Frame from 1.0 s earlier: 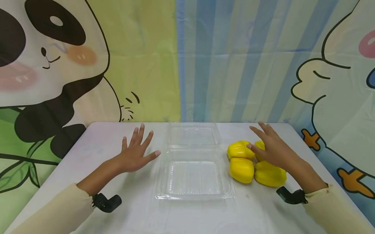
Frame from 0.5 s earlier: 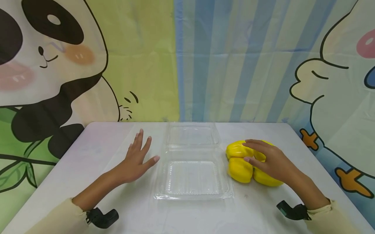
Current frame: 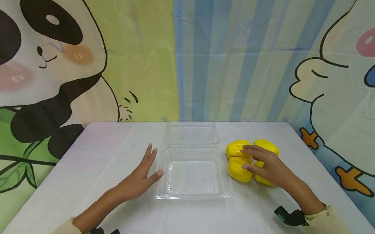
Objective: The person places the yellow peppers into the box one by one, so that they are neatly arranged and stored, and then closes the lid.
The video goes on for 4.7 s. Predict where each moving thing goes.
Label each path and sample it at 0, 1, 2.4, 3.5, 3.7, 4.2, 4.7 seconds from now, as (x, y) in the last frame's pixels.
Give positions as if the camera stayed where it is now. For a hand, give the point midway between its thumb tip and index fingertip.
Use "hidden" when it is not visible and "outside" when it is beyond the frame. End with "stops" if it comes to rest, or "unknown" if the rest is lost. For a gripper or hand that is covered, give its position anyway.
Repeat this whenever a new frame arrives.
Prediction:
yellow bell pepper: (240, 170) (240, 170) (240, 168) (239, 161) (237, 161) (228, 161) (215, 166)
left hand: (157, 160) (169, 181) (168, 177) unknown
right hand: (241, 161) (239, 170) (239, 171) (241, 163) (239, 162) (230, 164) (216, 168)

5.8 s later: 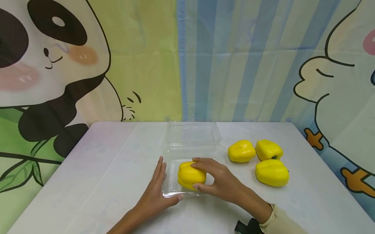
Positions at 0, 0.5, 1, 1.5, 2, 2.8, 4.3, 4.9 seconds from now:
yellow bell pepper: (192, 175) (184, 177) (180, 177) stops
right hand: (191, 177) (183, 179) (179, 179) (175, 179) (175, 183) (174, 183) (194, 160) (211, 150)

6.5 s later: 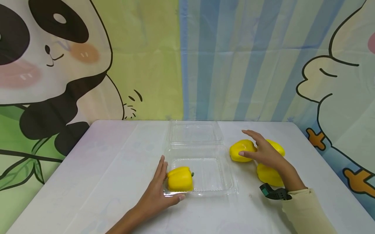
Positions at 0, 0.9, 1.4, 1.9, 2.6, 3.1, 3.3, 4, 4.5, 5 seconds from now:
yellow bell pepper: (242, 151) (241, 152) (240, 150) (241, 146) (241, 144) (241, 142) (240, 142) (229, 145) (222, 150) (217, 156)
right hand: (240, 142) (240, 149) (240, 146) (242, 142) (243, 141) (242, 139) (241, 139) (231, 143) (223, 149) (218, 153)

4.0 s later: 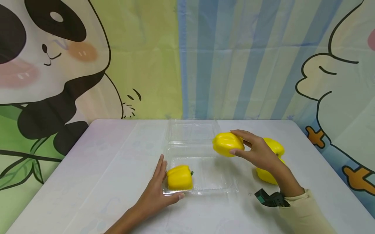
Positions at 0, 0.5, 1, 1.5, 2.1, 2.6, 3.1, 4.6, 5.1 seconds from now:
yellow bell pepper: (228, 144) (221, 150) (216, 155) (212, 160) (210, 164) (209, 169) (210, 176) stops
right hand: (230, 142) (223, 148) (217, 152) (213, 159) (209, 163) (208, 167) (208, 174) stops

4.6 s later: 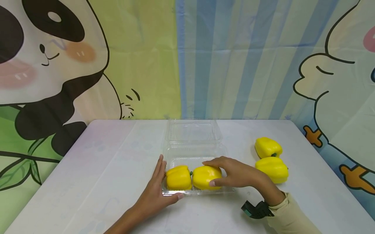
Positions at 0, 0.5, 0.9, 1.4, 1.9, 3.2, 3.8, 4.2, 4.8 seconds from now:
right hand: (205, 175) (206, 172) (209, 165) (219, 159) (229, 159) (258, 163) (275, 166) (273, 171) (275, 172)

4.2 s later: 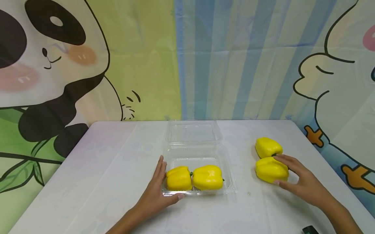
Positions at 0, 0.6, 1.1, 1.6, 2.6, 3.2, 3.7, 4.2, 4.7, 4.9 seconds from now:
yellow bell pepper: (272, 170) (272, 169) (270, 171) (266, 168) (253, 159) (243, 157) (237, 154) (230, 150) (225, 149) (224, 148)
right hand: (273, 171) (275, 173) (273, 173) (268, 170) (256, 162) (247, 159) (241, 156) (233, 151) (228, 149) (227, 148)

